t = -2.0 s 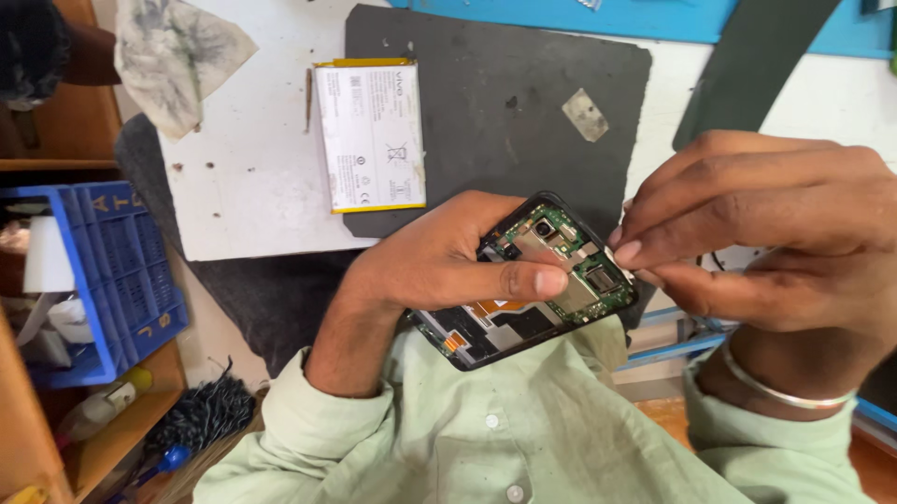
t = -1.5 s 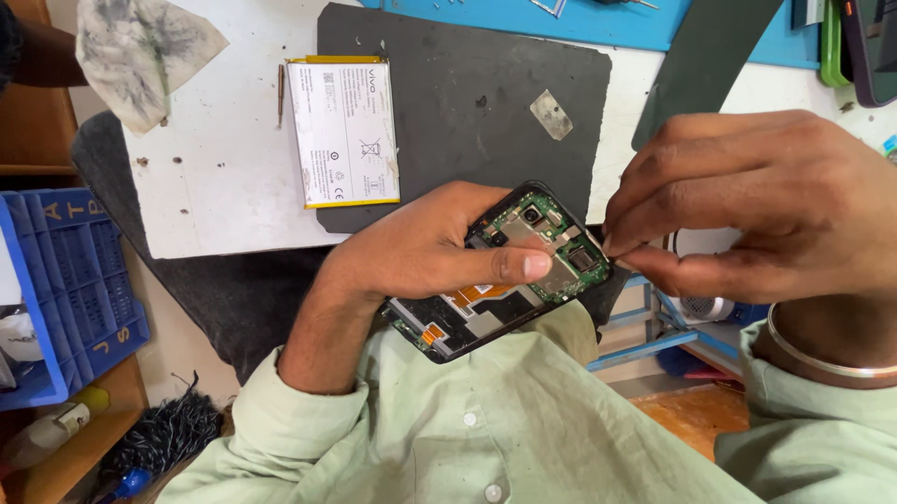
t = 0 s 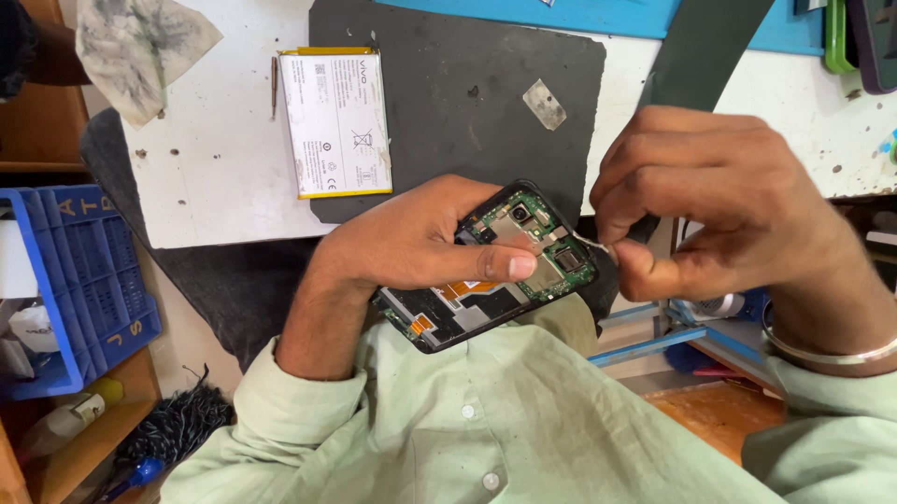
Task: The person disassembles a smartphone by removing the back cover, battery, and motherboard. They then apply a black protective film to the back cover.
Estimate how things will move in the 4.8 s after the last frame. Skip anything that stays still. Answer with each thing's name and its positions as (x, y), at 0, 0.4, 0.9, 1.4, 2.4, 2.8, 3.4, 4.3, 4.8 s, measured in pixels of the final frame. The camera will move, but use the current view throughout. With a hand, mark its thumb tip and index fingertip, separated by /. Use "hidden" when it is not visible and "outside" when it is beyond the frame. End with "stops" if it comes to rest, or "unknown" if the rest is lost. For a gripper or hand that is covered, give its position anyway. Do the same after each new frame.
opened black smartphone: (485, 269) (495, 277) (506, 278) (503, 278) (484, 232) (503, 208) (512, 231) (512, 235) (521, 239)
green phone motherboard: (530, 245) (535, 258) (535, 263) (538, 264) (491, 181) (506, 145) (542, 181) (547, 197) (553, 201)
small white strip: (591, 242) (611, 255) (624, 263) (618, 269) (528, 144) (536, 89) (588, 143) (593, 167) (592, 169)
left hand: (528, 267)/(528, 259) (526, 287)/(526, 264) (523, 291)/(518, 271) (526, 293)/(523, 268) (489, 200)/(506, 197) (507, 160)/(532, 141) (549, 201)/(557, 184) (549, 216)/(546, 206) (554, 223)/(548, 220)
right hand: (605, 246)/(625, 228) (622, 250)/(642, 238) (621, 275)/(636, 253) (647, 269)/(621, 252) (631, 170)/(641, 163) (606, 103)/(612, 81) (617, 162)/(630, 139) (622, 162)/(611, 172) (607, 155)/(595, 162)

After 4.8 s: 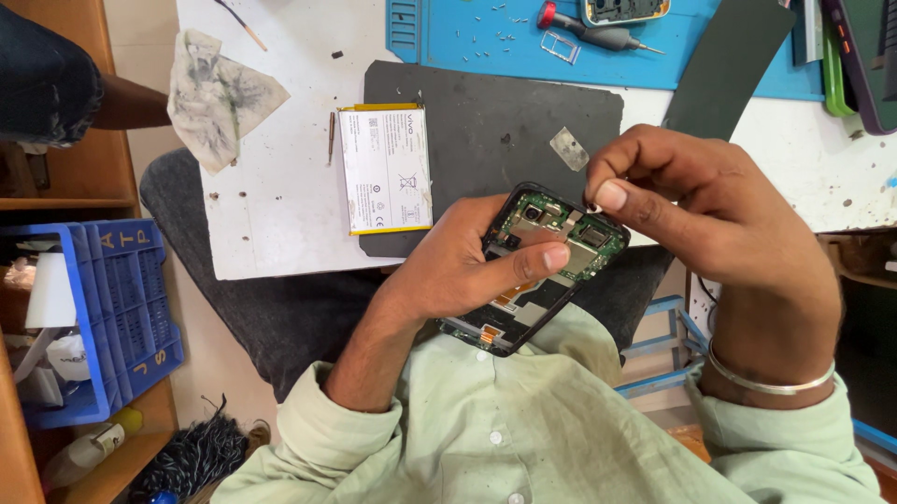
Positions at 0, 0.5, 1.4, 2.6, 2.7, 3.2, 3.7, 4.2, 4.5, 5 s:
opened black smartphone: (533, 269) (537, 279) (531, 275) (541, 277) (544, 278) (552, 278) (548, 272) (527, 257) (484, 220) (477, 188)
green phone motherboard: (561, 235) (566, 253) (554, 248) hidden hidden hidden (544, 280) (533, 226) (460, 151) (456, 130)
small white strip: (593, 209) (588, 140) (597, 104) stops
left hand: (561, 255)/(557, 251) (565, 276)/(556, 265) (551, 268)/(536, 271) (570, 299)/(564, 268) (570, 299)/(564, 268) (566, 299)/(560, 267) (560, 290)/(553, 266) (534, 240)/(531, 240) (455, 173)/(506, 135) (431, 141)/(514, 131)
right hand: (607, 195)/(597, 201) (610, 135)/(614, 136) (616, 142)/(611, 116) (607, 274)/(600, 270) (603, 273)/(601, 270) (637, 252)/(595, 267) (603, 263)/(597, 254) (622, 207)/(611, 207) (591, 188)/(586, 182) (572, 148)/(587, 127)

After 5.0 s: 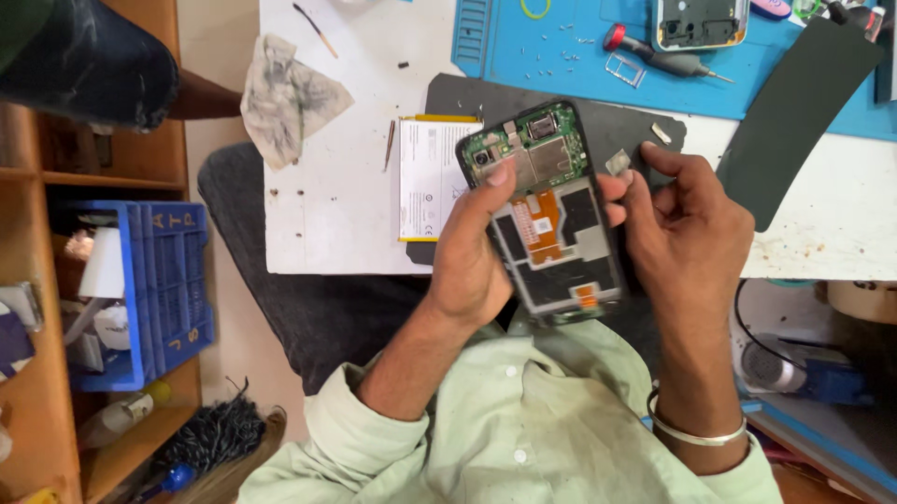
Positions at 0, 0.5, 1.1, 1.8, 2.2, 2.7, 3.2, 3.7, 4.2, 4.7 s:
opened black smartphone: (541, 213) (550, 234) (566, 239) (566, 236) (572, 243) (568, 247) (546, 231) (534, 227) (544, 232) (544, 233)
green phone motherboard: (526, 154) (551, 165) (576, 184) (575, 191) (583, 195) (574, 183) (540, 164) (529, 157) (542, 162) (541, 161)
left hand: (501, 164)/(583, 158) (512, 178)/(591, 151) (554, 242)/(597, 159) (560, 254)/(597, 147) (571, 257)/(600, 148) (524, 211)/(601, 196) (454, 161)/(588, 137) (443, 160)/(580, 162) (483, 159)/(582, 187) (480, 147)/(578, 176)
right hand: (633, 176)/(650, 156) (619, 199)/(637, 199) (579, 225)/(601, 225) (561, 234)/(583, 223) (563, 240)/(597, 242) (567, 230)/(582, 222) (587, 331)/(605, 336) (593, 308)/(594, 294) (577, 326)/(566, 312) (582, 320)/(569, 313)

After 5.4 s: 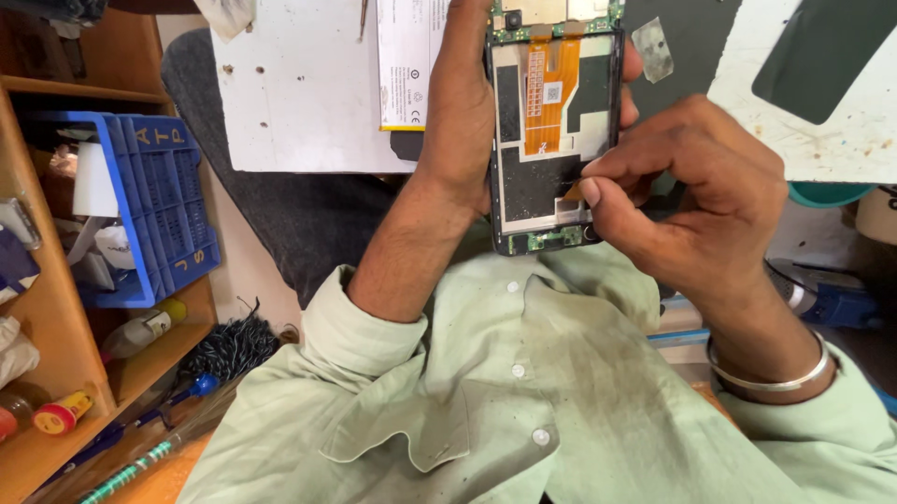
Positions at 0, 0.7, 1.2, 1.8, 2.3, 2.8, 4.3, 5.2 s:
opened black smartphone: (554, 109) (541, 83) (538, 63) (591, 41) outside (701, 79) (572, 185) (618, 130)
green phone motherboard: (555, 17) outside outside outside outside outside (627, 20) outside
left hand: outside/(604, 56) outside/(596, 19) outside outside outside (880, 1)/outside (635, 24)/outside outside
right hand: (591, 176)/(612, 161) (677, 157)/(665, 145) (525, 240)/(593, 126) (724, 205)/(560, 119) (627, 222)/(788, 63) (640, 202)/(611, 82) (631, 177)/(584, 155) (706, 40)/(724, 45)

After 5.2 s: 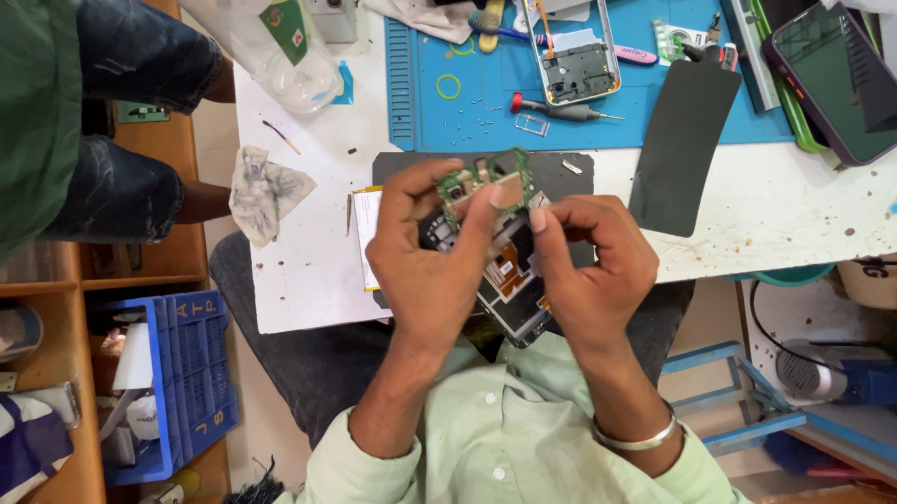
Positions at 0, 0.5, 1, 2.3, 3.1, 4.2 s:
opened black smartphone: (502, 273) (516, 262) (605, 228) (439, 234) (412, 242) (456, 326)
green phone motherboard: (485, 189) (422, 163) (476, 225) (438, 227) stops
thin metal prying blade: (540, 202) (540, 202) (540, 202) (540, 202) (525, 197) (555, 220)
left hand: (494, 197)/(458, 167) (400, 155)/(407, 152) (476, 214)/(454, 186) (324, 204)/(375, 148) (341, 204)/(429, 150) (335, 277)/(514, 209)
right hand: (541, 214)/(553, 215) (547, 252)/(543, 226) (636, 226)/(642, 198) (484, 285)/(491, 259) (530, 217)/(543, 192) (562, 225)/(584, 212)

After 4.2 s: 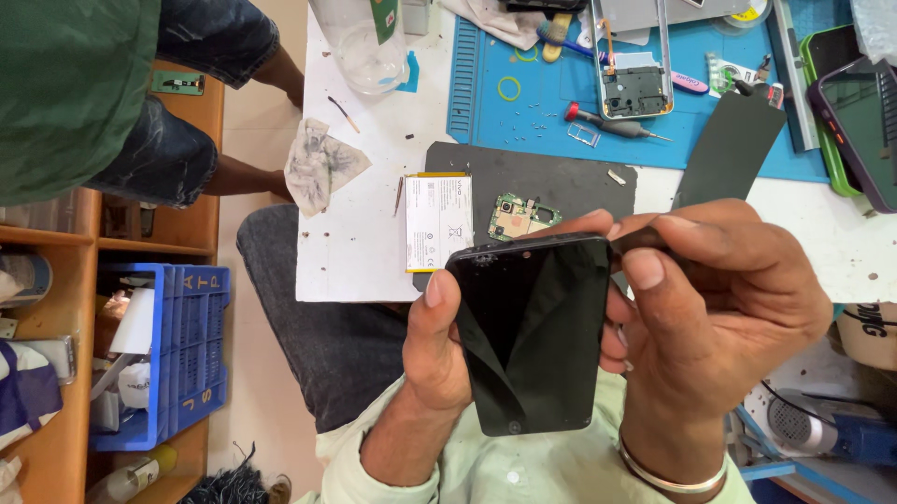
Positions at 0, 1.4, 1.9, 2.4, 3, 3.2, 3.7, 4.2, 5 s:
opened black smartphone: (533, 333) (545, 351) (545, 356) (531, 352) (542, 373) (551, 373) (579, 341) (509, 473) (538, 410)
thin metal prying blade: (634, 244) (647, 280) (650, 291) (618, 290) (606, 348) (618, 361) (578, 402) (544, 439) (577, 364)
left hand: (433, 269)/(592, 227) (450, 351)/(618, 263) (460, 351)/(615, 266) (471, 339)/(595, 263) (462, 388)/(583, 332) (474, 397)/(591, 335) (521, 368)/(616, 324) (528, 435)/(543, 418) (555, 380)/(560, 380)
right hand: (649, 249)/(673, 240) (665, 277)/(692, 270) (658, 288)/(685, 280) (630, 278)/(646, 270) (635, 355)/(625, 324) (645, 364)/(636, 336) (666, 350)/(673, 334) (569, 454)/(558, 430) (806, 215)/(796, 203)

